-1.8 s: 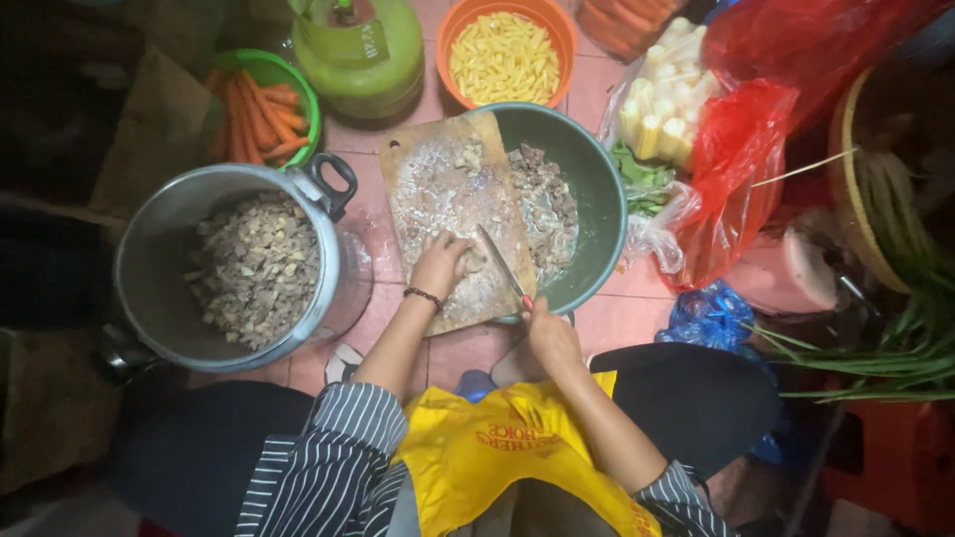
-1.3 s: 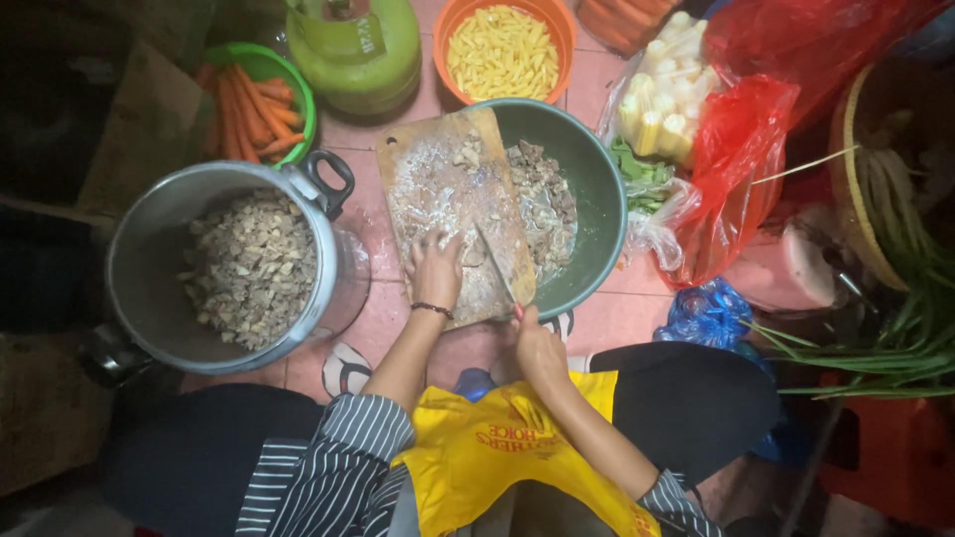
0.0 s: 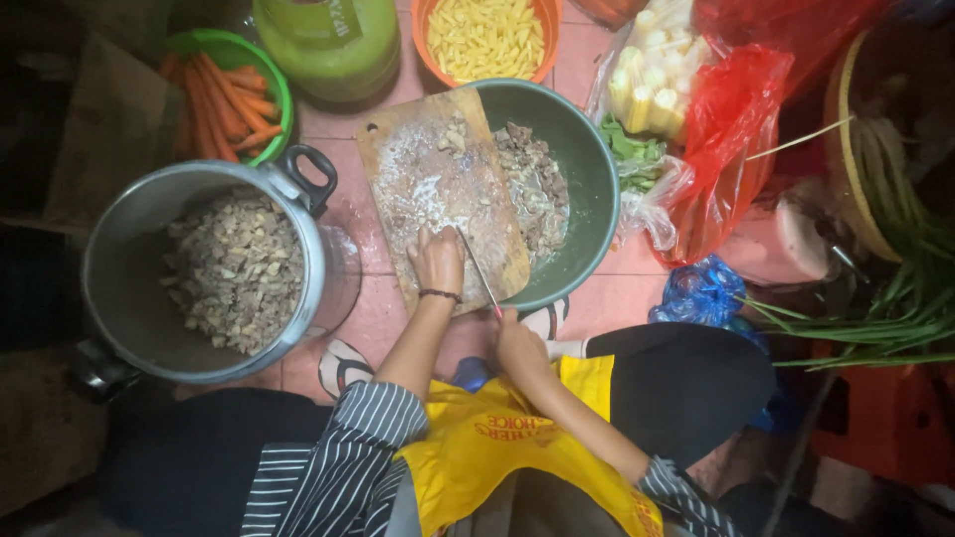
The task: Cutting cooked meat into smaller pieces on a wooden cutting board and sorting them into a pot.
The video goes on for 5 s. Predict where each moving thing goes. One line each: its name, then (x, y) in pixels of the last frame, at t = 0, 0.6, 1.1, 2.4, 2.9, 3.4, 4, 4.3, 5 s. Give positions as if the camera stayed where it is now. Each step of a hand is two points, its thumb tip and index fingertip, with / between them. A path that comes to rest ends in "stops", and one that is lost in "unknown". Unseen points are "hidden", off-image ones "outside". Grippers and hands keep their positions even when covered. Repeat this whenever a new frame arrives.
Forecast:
red-handled knife: (480, 274) (485, 284) (502, 273) (478, 251) (484, 276) (475, 270) (496, 258) (577, 239) (531, 251)
left hand: (456, 242)/(451, 242) (461, 240)/(455, 242) (472, 252)/(466, 231) (469, 255)/(461, 239) (455, 254)/(449, 242) (452, 249)/(449, 240) (459, 254)/(445, 225) (473, 250)/(471, 225) (361, 232)/(361, 228)
right hand: (497, 324)/(507, 321) (517, 341)/(518, 331) (519, 318)/(533, 314) (499, 298)/(508, 292) (511, 319)/(523, 316) (492, 310)/(502, 304) (520, 313)/(527, 303) (579, 295)/(582, 294) (551, 306)/(562, 305)

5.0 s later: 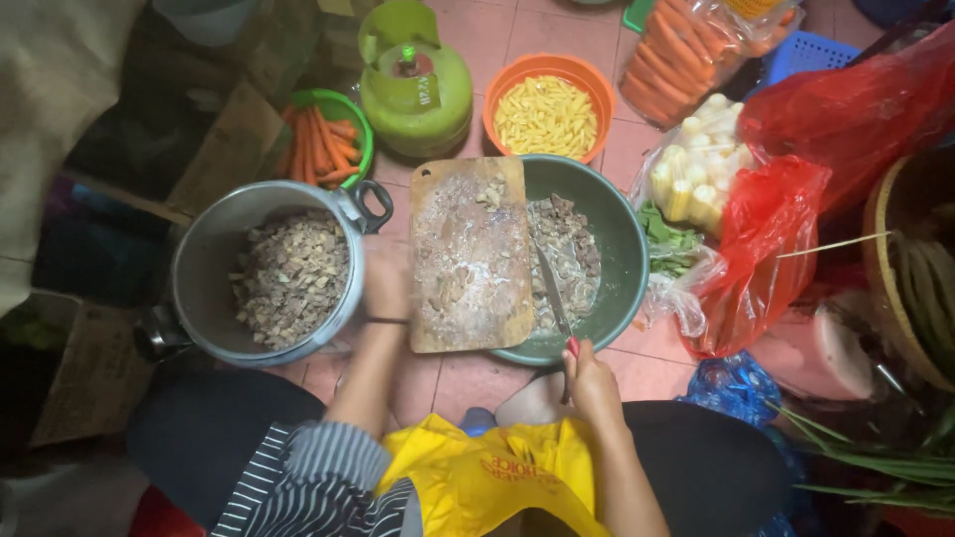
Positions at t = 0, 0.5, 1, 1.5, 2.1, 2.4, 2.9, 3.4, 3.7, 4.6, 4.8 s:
red-handled knife: (555, 297) (525, 307) (500, 296) (498, 300) (478, 287) (497, 317) (489, 311) (477, 295) (491, 313) (487, 298) (481, 317)
portion of cooked meat: (446, 291) (446, 291) (459, 280) stops
left hand: (407, 252)/(407, 249) (443, 288)/(415, 264) (467, 295)/(455, 270) (469, 294)/(464, 276) (464, 290)/(463, 277) (471, 292)/(461, 280) (466, 293)/(460, 285) (465, 295)/(458, 282) (466, 295)/(456, 280) (456, 299)/(458, 280) (457, 295)/(451, 276)
right hand: (566, 352)/(577, 353) (540, 346)/(551, 342) (529, 338)/(536, 335) (522, 351)/(530, 349) (505, 332)/(508, 330) (525, 364)/(525, 358) (519, 363)/(524, 361) (504, 345)/(504, 339) (516, 366)/(523, 364) (509, 344)/(516, 344) (503, 369)/(514, 358)

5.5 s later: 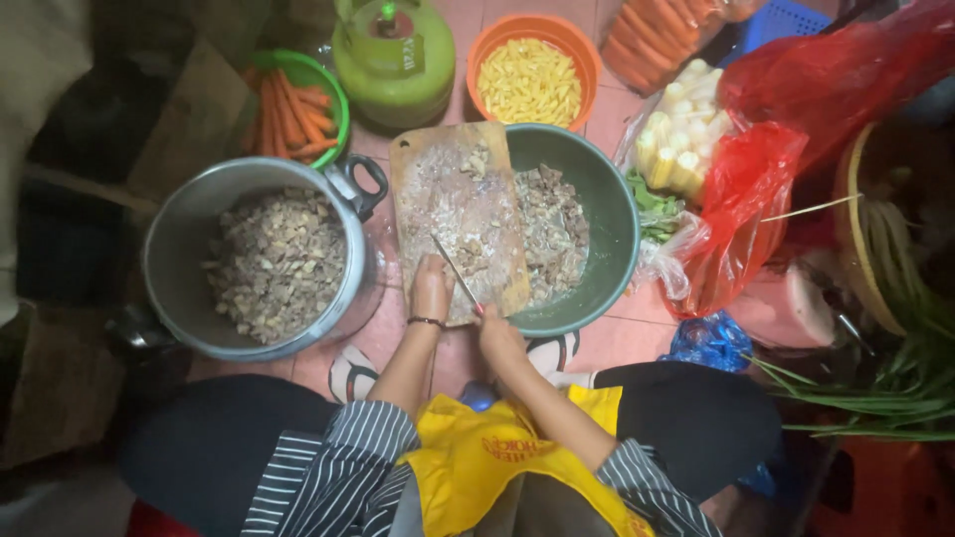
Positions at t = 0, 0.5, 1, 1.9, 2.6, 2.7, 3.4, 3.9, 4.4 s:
red-handled knife: (458, 276) (618, 257) (629, 242) (656, 240) (638, 228) (640, 230) (639, 222) stops
portion of cooked meat: (455, 267) (465, 254) (463, 240) hidden hidden hidden hidden hidden hidden
left hand: (447, 276)/(445, 263) (494, 268)/(477, 245) (467, 247)/(467, 239) (465, 235)/(451, 213) (582, 270)/(554, 247) (570, 262)/(536, 241) (550, 273)/(515, 242) (559, 225)/(550, 207) (547, 291)/(550, 267)
right hand: (486, 320)/(489, 317) (631, 309)/(633, 293) (642, 298)/(656, 295) (669, 296)/(686, 291) (654, 286)/(667, 284) (653, 286)/(668, 287) (650, 276)/(661, 273) stops

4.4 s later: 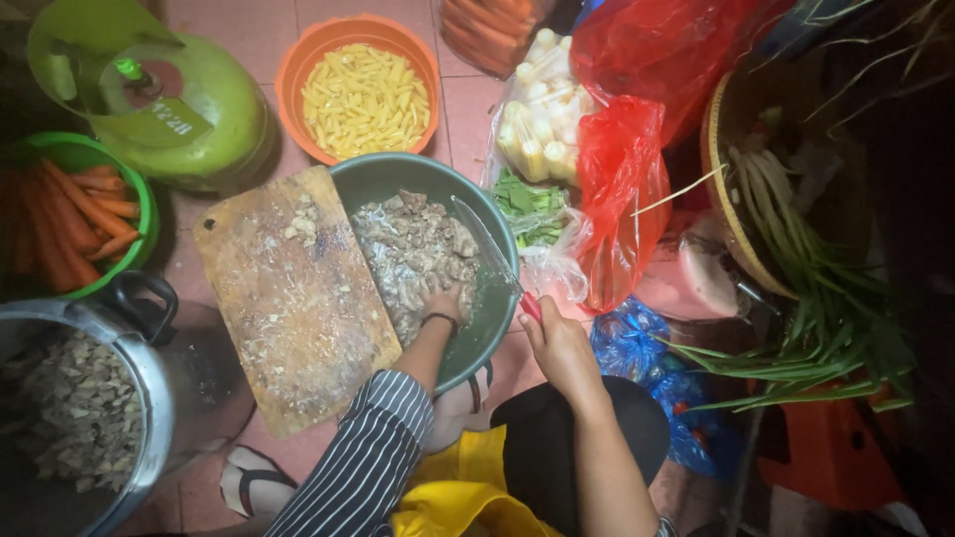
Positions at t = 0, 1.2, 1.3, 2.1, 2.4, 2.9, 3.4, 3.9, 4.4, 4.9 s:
red-handled knife: (498, 257) (491, 256) (491, 256) (492, 262) (502, 268) (499, 266) (495, 264) (501, 269) (510, 277) (499, 285)
handful of cooked meat chunks: hidden hidden hidden hidden hidden hidden hidden (478, 292) (381, 263) (319, 271)
left hand: (461, 312)/(458, 284) (467, 313)/(457, 295) (464, 298)/(444, 297) (457, 316)/(453, 300) (457, 319)/(441, 294) (440, 334)/(415, 297) (420, 320)/(421, 301) (487, 300)/(468, 285) (386, 295)/(382, 263) (328, 307)/(271, 274)
right hand: (522, 318)/(539, 314) (516, 315)/(533, 312) (517, 315)/(533, 311) (517, 318)/(533, 313) (524, 321)/(541, 315) (523, 322)/(538, 315) (522, 321)/(538, 315) (526, 328)/(544, 319) (534, 334)/(553, 327) (528, 339)/(546, 331)

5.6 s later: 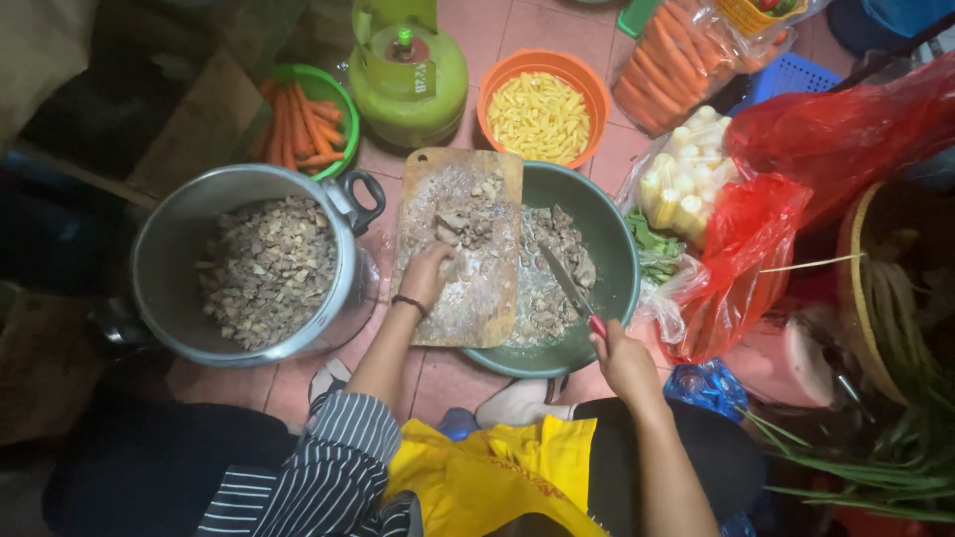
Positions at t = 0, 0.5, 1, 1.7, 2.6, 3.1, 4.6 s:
red-handled knife: (571, 289) (475, 296) (462, 292) (465, 296) (469, 318) (513, 298) (480, 313)
piece of cooked meat: (446, 260) (447, 278) (444, 282) (441, 281) (451, 280) (460, 280) (456, 296)
left hand: (438, 271)/(452, 255) (447, 286)/(446, 266) (447, 288)/(443, 271) (444, 286)/(438, 270) (443, 286)/(439, 276) (456, 283)/(471, 274) (463, 299)/(452, 280)
right hand: (594, 336)/(609, 334) (498, 347)/(510, 342) (490, 345)/(492, 332) (491, 344)/(497, 345) (490, 362)/(497, 360) (526, 348)/(535, 348) (510, 363)/(515, 360)

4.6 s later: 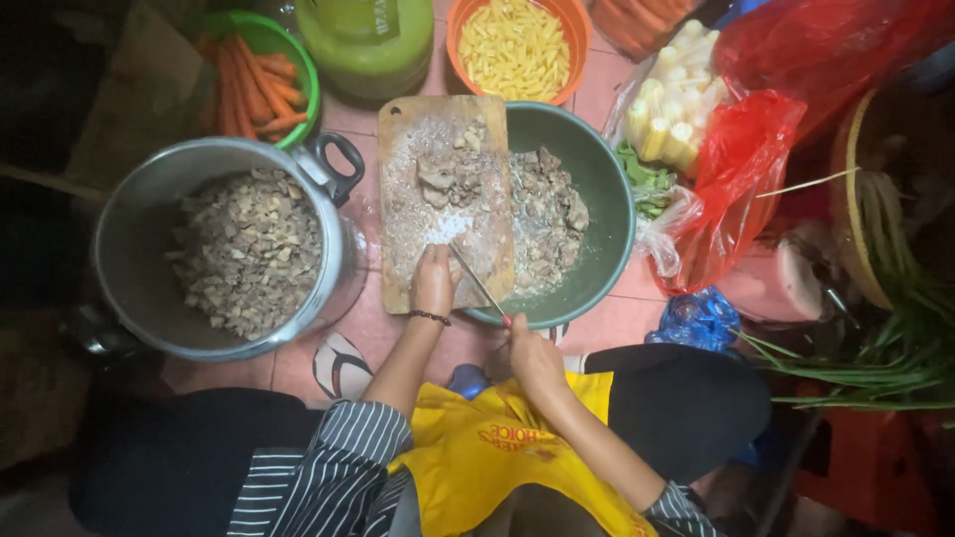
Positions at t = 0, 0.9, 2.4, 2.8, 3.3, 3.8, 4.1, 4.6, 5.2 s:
red-handled knife: (480, 285) (471, 276) (441, 262) (458, 282) (518, 277) (514, 285) (518, 288) (515, 288) (510, 284)
piece of cooked meat: (454, 270) (450, 268) (451, 263) (457, 256) (463, 238) (317, 224) (214, 214) hidden hidden
left hand: (461, 273)/(447, 255) (450, 278)/(444, 254) (434, 278)/(432, 262) (437, 279)/(434, 260) (474, 250)/(475, 230) (361, 207)/(359, 211) (256, 182)/(242, 183) (259, 181)/(261, 189) (426, 241)/(423, 213)
right hand: (518, 332)/(522, 328) (501, 318)/(510, 316) (468, 305)/(477, 302) (485, 320)/(491, 321) (536, 316)/(548, 315) (535, 325)/(547, 323) (536, 328)/(550, 328) (534, 330)/(548, 329) (530, 328)/(541, 327)

